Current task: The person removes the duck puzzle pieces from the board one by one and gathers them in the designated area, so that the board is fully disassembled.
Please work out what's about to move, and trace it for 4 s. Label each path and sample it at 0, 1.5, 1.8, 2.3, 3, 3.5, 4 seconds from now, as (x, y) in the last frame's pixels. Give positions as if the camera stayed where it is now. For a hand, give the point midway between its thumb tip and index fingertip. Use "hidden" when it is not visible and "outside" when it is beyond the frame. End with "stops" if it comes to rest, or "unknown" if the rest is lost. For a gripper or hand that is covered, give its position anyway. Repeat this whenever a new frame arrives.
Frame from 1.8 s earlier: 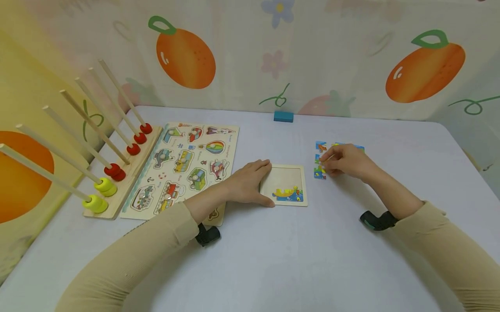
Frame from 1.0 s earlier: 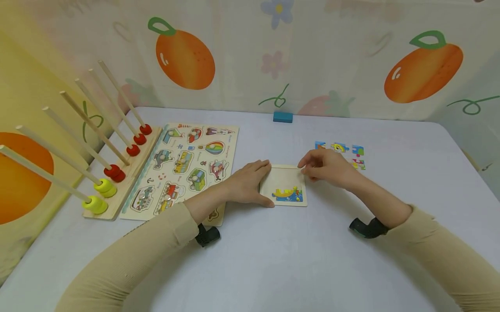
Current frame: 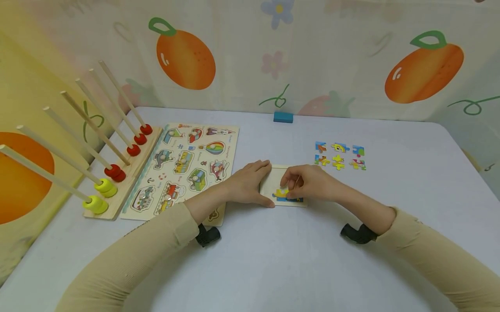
yellow and blue duck puzzle edge piece: (281, 195) (281, 195) (281, 195) (281, 195) (281, 193) (294, 182) (313, 171)
right hand: (280, 192) (278, 195) (278, 195) (279, 192) (280, 189) (291, 178) (311, 168)

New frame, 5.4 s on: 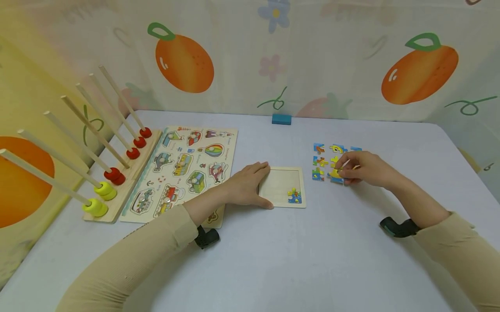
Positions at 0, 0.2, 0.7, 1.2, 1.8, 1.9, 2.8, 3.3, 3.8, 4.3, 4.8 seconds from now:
right hand: (331, 172) (331, 173) (333, 175) (333, 175) (333, 171) (333, 170) (312, 178) (298, 186) (293, 192) stops

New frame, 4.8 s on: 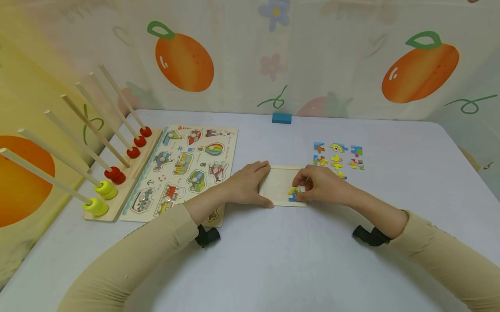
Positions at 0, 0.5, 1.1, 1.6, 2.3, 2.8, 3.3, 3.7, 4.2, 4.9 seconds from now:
blue and yellow duck puzzle corner piece: (295, 195) (294, 195) (294, 195) (295, 195) (304, 187) (321, 173) (341, 170) (353, 173) (357, 177) (357, 177)
right hand: (290, 193) (291, 193) (291, 193) (291, 190) (301, 182) (318, 169) (337, 164) (348, 168) (352, 172) (352, 173)

